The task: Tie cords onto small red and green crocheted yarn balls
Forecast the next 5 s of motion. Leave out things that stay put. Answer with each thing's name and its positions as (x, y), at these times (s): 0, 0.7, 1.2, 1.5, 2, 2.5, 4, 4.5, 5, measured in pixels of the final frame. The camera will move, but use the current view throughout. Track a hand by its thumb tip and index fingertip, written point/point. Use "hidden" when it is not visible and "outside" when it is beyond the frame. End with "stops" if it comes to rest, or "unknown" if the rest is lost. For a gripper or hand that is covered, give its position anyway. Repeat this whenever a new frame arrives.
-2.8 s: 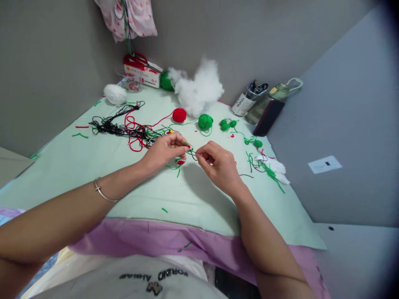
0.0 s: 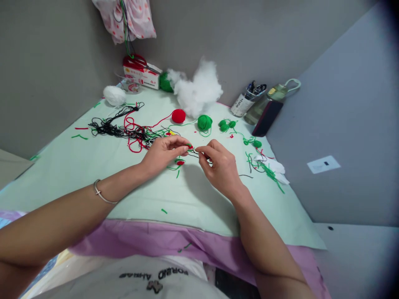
small red and green crocheted piece: (190, 148) (190, 150) (194, 157) (194, 156) (194, 158) (190, 152) (188, 147) (187, 145) (186, 144)
orange thread snips: (229, 160) (229, 160) (229, 160) (229, 160) (229, 160) (229, 160) (219, 155) (222, 141) (201, 147)
needle threaded with black yarn: (195, 151) (198, 152) (202, 159) (202, 158) (202, 159) hidden (186, 165) stops
left hand: (192, 148)/(190, 147) (191, 150)/(191, 148) (193, 155)/(192, 154) (193, 154)/(189, 153) (194, 157)/(192, 156) (193, 150)/(186, 148) (189, 148)/(185, 146) (188, 146)/(184, 143) (186, 144)/(180, 144)
right hand: (203, 153)/(195, 154) (205, 152)/(198, 152) (203, 154)/(196, 157) (207, 154)/(196, 155) (205, 156)/(197, 158) (192, 156)/(190, 156) (222, 149)/(217, 149) (224, 144)/(220, 142) (198, 150)/(199, 144)

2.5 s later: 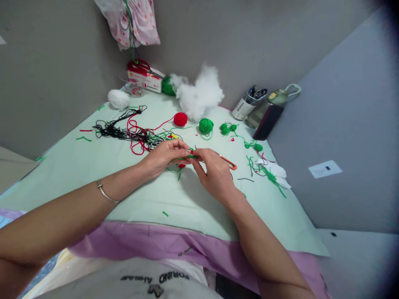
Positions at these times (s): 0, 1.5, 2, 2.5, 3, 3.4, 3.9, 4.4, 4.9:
small red and green crocheted piece: (193, 154) (190, 150) (189, 148) (188, 147) (188, 148) (189, 148) (189, 150) (189, 152) (188, 154)
orange thread snips: (228, 162) (221, 158) (223, 144) (203, 150) (201, 151) (201, 151) (201, 152) (199, 153) (202, 157)
left hand: (195, 153)/(188, 151) (191, 151)/(188, 149) (190, 149)/(186, 146) (189, 147)/(182, 147) (189, 147)/(182, 147) (190, 149)/(183, 148) stops
right hand: (194, 159)/(192, 158) (224, 152)/(219, 152) (226, 147)/(222, 145) (200, 153)/(201, 147) (198, 154)/(200, 152) (199, 153)/(200, 151) (198, 154)/(200, 153) (197, 155)/(198, 154) (198, 156)/(196, 155)

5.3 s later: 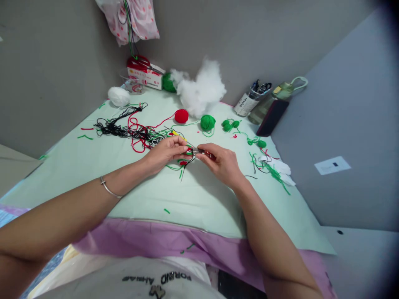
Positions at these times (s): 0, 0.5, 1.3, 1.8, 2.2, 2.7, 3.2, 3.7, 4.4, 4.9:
small red and green crocheted piece: (190, 151) (190, 151) (192, 148) (193, 149) (190, 146) (188, 145) (185, 139) (180, 132) (185, 160) (186, 157)
orange thread snips: (204, 153) (204, 153) (205, 150) (205, 148) (209, 148) (222, 145) stops
needle threaded with black yarn: (189, 163) (189, 163) (191, 162) (192, 164) (194, 163) (193, 161) (189, 154) (197, 152) (206, 145) (207, 145)
left hand: (191, 148)/(185, 148) (192, 149)/(186, 149) (193, 151)/(187, 147) (194, 152)/(187, 148) (191, 148)/(184, 145) (190, 148)/(183, 145) (187, 142)/(180, 139) (181, 138)/(176, 133) (196, 155)/(192, 158) (191, 155)/(188, 155)
right hand: (198, 154)/(197, 151) (198, 154)/(196, 153) (198, 153)/(196, 149) (203, 149)/(198, 150) (204, 150)/(204, 147) (196, 162)/(190, 165) (194, 167)/(191, 170) (206, 147)/(207, 148) (216, 137)/(218, 138) (224, 135)/(224, 129)

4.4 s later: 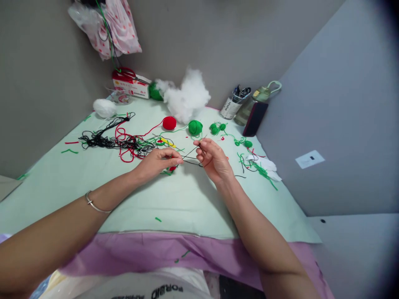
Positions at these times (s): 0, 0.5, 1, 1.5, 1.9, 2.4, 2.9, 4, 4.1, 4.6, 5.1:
small red and green crocheted piece: (173, 167) (174, 164) (176, 161) (177, 158) (175, 154) (173, 153) (174, 155) (177, 155) stops
needle threaded with black yarn: (192, 150) (193, 150) (197, 157) (193, 161) (186, 161) (185, 161) (183, 160) (187, 166) (187, 168) (188, 169) (181, 168)
left hand: (183, 161)/(180, 164) (178, 161)/(177, 161) (173, 169)/(174, 169) (175, 160)/(179, 156) (177, 149)/(176, 149) (177, 149)/(176, 150) (177, 153)/(176, 152) (179, 154)/(180, 153) stops
right hand: (200, 143)/(202, 143) (207, 139)/(208, 135) (210, 137)/(210, 140) (197, 145)/(196, 146) (187, 153)/(187, 157) (186, 157)/(186, 161) (185, 160)/(185, 164) (185, 158)/(181, 158) stops

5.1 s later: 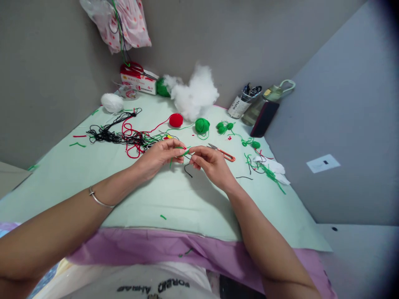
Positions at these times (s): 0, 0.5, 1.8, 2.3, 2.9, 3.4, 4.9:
small red and green crocheted piece: (186, 152) (186, 158) (189, 178) (187, 175) (188, 171) (190, 169) (181, 151)
needle threaded with black yarn: (188, 167) (189, 168) (190, 167) (200, 164) (206, 158) (207, 157) (187, 155)
left hand: (189, 152)/(186, 151) (191, 161)/(185, 158) (195, 177)/(191, 177) (195, 174)/(191, 173) (195, 171)/(191, 171) (194, 169)/(191, 168) (187, 155)/(181, 151)
right hand: (190, 157)/(187, 155) (190, 157)/(187, 158) (187, 153)/(191, 159) (210, 138)/(212, 146) (225, 132)/(226, 140) (228, 131)/(228, 139) (193, 160)/(192, 165)

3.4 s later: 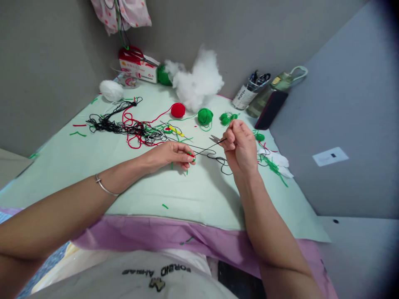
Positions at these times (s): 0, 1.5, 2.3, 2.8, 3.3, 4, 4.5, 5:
small red and green crocheted piece: (193, 159) (183, 140) (185, 140) (188, 144) (188, 143) (192, 150) (193, 153) (191, 146)
needle threaded with black yarn: (211, 147) (190, 145) (191, 147) (192, 149) (190, 150) (199, 151) (205, 149) (206, 143)
left hand: (196, 160)/(193, 158) (190, 144)/(184, 140) (188, 143)/(185, 141) (190, 147)/(188, 145) (186, 144)/(187, 142) (194, 156)/(192, 152) (196, 154)/(194, 153) (191, 146)/(188, 143)
right hand: (234, 119)/(233, 129) (196, 150)/(194, 155) (194, 146)/(193, 149) (194, 147)/(194, 151) (190, 149)/(191, 154) (201, 140)/(203, 144) (213, 130)/(217, 138) (217, 132)/(219, 132)

